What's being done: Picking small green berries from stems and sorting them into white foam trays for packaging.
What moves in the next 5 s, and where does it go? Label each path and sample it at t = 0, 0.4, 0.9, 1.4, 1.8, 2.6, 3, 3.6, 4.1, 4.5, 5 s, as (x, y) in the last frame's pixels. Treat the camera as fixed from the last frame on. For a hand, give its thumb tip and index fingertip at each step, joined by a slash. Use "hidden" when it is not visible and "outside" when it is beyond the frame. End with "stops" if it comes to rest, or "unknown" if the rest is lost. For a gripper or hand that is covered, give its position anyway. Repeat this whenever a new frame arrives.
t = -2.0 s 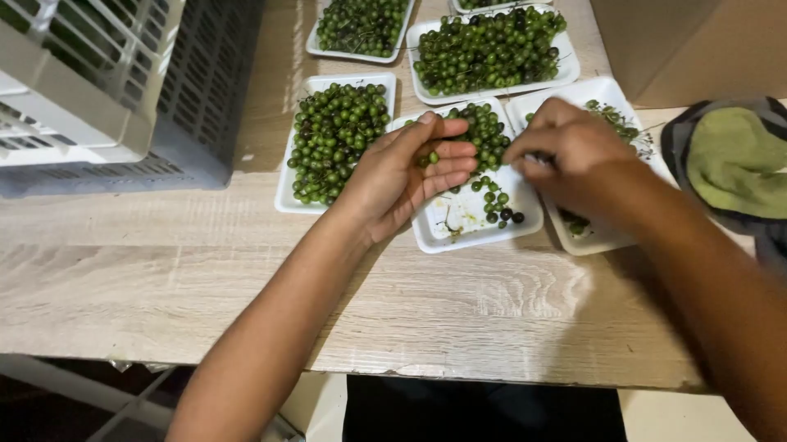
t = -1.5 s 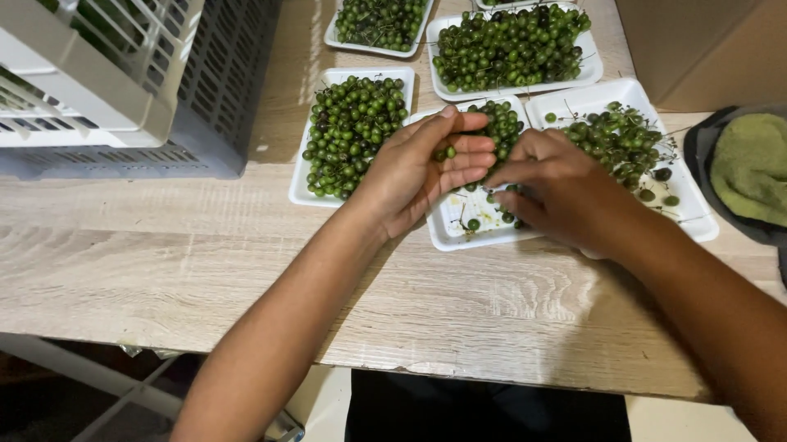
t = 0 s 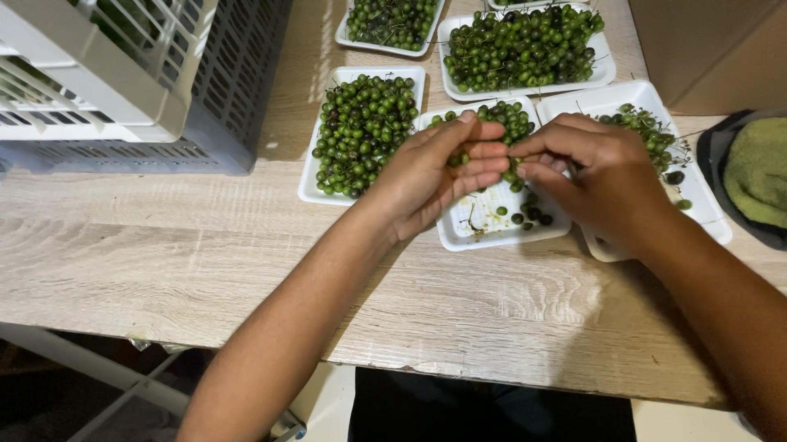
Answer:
handful of green berries: (459, 158) (467, 173) (480, 170) (462, 149) (462, 149) (467, 154) (460, 148) (473, 163) (481, 163) (471, 156) (466, 150)
left hand: (471, 119)/(502, 134) (480, 128)/(510, 153) (482, 128)/(517, 151) (464, 111)/(499, 123) (467, 114)/(498, 124) (474, 127)/(500, 133) (461, 113)/(491, 124) (463, 108)/(509, 142) (468, 112)/(514, 143) (472, 120)/(499, 130) (468, 114)/(497, 122)
right hand: (527, 165)/(516, 156) (528, 164)/(520, 152) (529, 157)/(524, 152) (505, 193)/(496, 197) (501, 218)/(494, 202) (633, 131)/(641, 157) (521, 200)/(498, 188) (521, 167)/(509, 158) (535, 146)/(520, 127) (512, 191)/(528, 185) (513, 223)/(504, 207)

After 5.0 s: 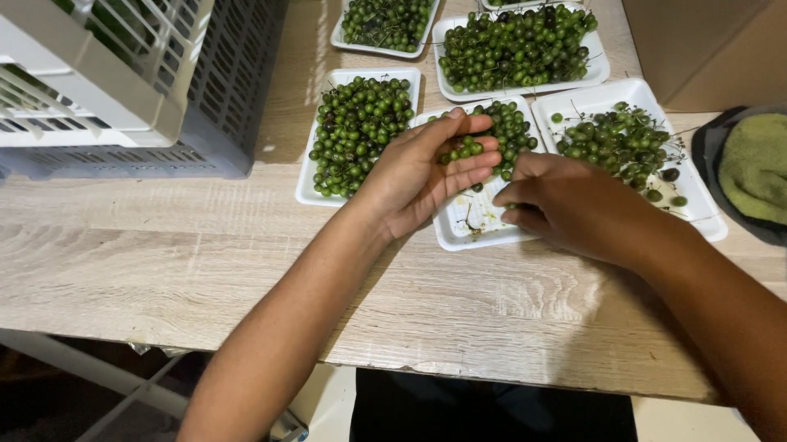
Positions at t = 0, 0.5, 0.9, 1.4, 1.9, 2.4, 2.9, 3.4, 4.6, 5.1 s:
handful of green berries: (461, 150) (461, 150) (485, 180) (467, 159) (466, 159) (467, 160) (466, 160) (466, 160) (477, 173) (487, 179)
left hand: (463, 114)/(492, 121) (464, 116)/(491, 125) (489, 135)/(513, 156) (471, 128)/(493, 142) (473, 130)/(494, 138) (474, 130)/(495, 138) (474, 128)/(494, 139) (472, 129)/(494, 138) (485, 135)/(507, 155) (485, 138)/(515, 157)
right hand: (510, 222)/(500, 206) (522, 192)/(514, 199) (510, 177)/(492, 161) (532, 194)/(521, 187) (521, 187)/(503, 195) (521, 221)/(518, 215) (520, 213)/(505, 213) (506, 214)/(497, 204) (521, 179)/(502, 159) (528, 160)/(517, 149)

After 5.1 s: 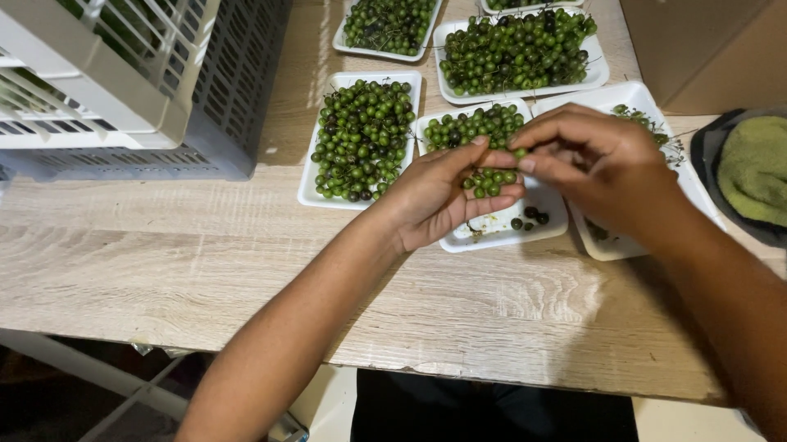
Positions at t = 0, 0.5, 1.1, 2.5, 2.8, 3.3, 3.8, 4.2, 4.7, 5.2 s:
handful of green berries: (488, 182) (475, 171) (457, 162) (462, 164) (464, 168) (478, 186) (489, 188) (384, 109) (316, 100) (336, 111)
dark berry: (542, 219) (542, 219) hidden hidden (570, 141) (531, 158) (498, 178) (408, 134) (313, 89) hidden
left hand: (485, 141)/(516, 160) (486, 149)/(505, 145) (472, 135)/(491, 131) (474, 135)/(496, 133) (477, 137)/(498, 140) (493, 154)/(517, 161) (487, 132)/(523, 167) (391, 66)/(405, 71) (294, 63)/(327, 60) (274, 60)/(321, 34)
right hand: (528, 163)/(517, 152) (615, 134)/(608, 123) (531, 223)/(508, 213) (596, 156)/(582, 156) (582, 151)/(559, 123) (543, 175)/(520, 144) (514, 179)/(498, 141) (540, 141)/(531, 121) (557, 133)/(543, 121) (559, 131)/(546, 120)

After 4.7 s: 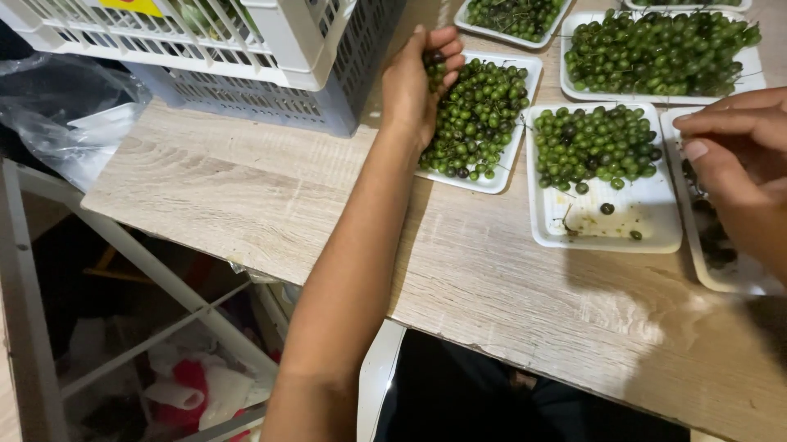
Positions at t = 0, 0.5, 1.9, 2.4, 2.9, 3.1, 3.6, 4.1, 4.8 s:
handful of green berries: (433, 70) (451, 84) (451, 84) hidden hidden hidden hidden hidden hidden
left hand: (423, 30)/(453, 32) (413, 23)/(459, 4) (409, 33)/(428, 25) (447, 34)/(452, 16) (529, 50)/(544, 19) (538, 51)/(553, 21) (598, 92)/(613, 66) (602, 106)/(617, 87) (606, 110)/(619, 95)
right hand: (698, 141)/(682, 126) (705, 138)/(691, 124) (717, 130)/(699, 119) (710, 133)/(695, 119) (662, 193)/(628, 177) (684, 171)/(652, 150) (691, 181)/(652, 173) (665, 193)/(636, 173) (623, 205)/(613, 198)

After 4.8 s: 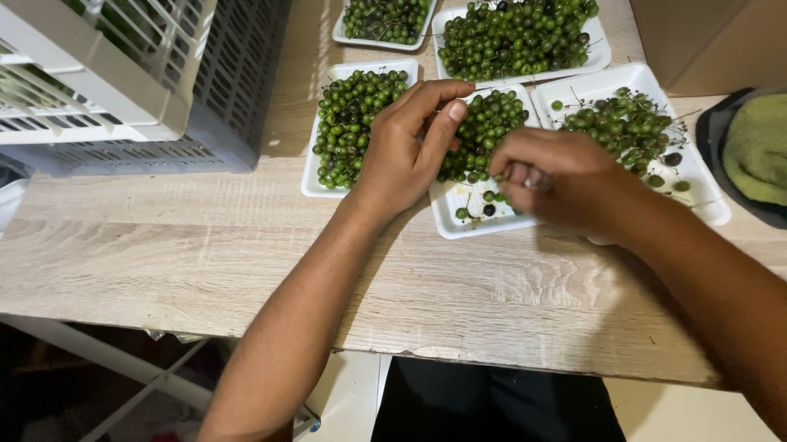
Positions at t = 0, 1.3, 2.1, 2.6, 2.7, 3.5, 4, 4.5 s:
left hand: (458, 107)/(471, 90) (446, 98)/(457, 79) (454, 107)/(468, 88) (458, 109)/(480, 101) (469, 119)/(494, 119) (460, 119)/(487, 122) stops
right hand: (510, 188)/(499, 183) (469, 228)/(451, 207) (480, 220)/(483, 200) (512, 171)/(506, 165) (517, 158)/(512, 150) (565, 143)/(578, 148) (555, 161)/(556, 158) (512, 185)/(519, 194)

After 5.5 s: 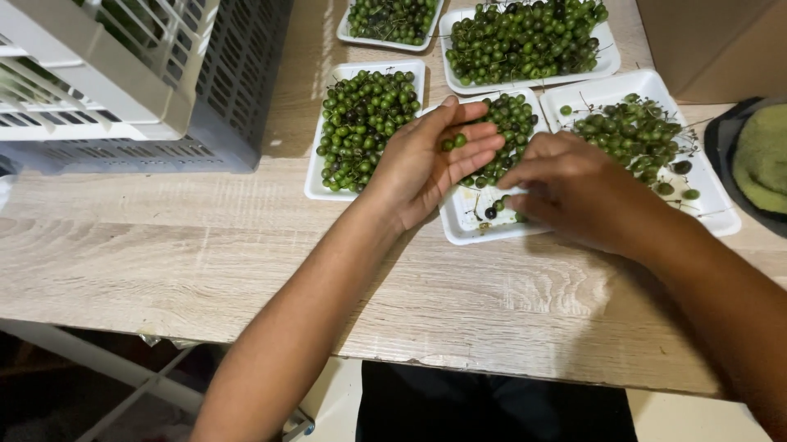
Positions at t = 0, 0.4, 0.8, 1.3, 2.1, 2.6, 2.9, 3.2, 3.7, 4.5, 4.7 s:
small handful of green berries: (454, 142) (453, 144) (456, 143) (469, 155) (493, 172) (485, 157) (472, 147) (471, 147) (473, 153) (484, 169) (479, 160)
left hand: (453, 102)/(487, 113) (454, 102)/(487, 111) (456, 102)/(489, 111) (480, 115)/(512, 130) (498, 126)/(533, 151) (471, 105)/(518, 136) (452, 99)/(502, 122) (452, 99)/(501, 120) (461, 103)/(504, 126) (484, 117)/(504, 131) (472, 112)/(506, 135)
right hand: (513, 203)/(502, 191) (518, 208)/(520, 206) (505, 226)/(500, 210) (512, 196)/(503, 182) (519, 168)/(514, 163) (593, 145)/(598, 149) (543, 180)/(537, 169) (520, 191)/(518, 182) (531, 171)/(513, 153) (525, 164)/(522, 163) (546, 170)/(539, 173)

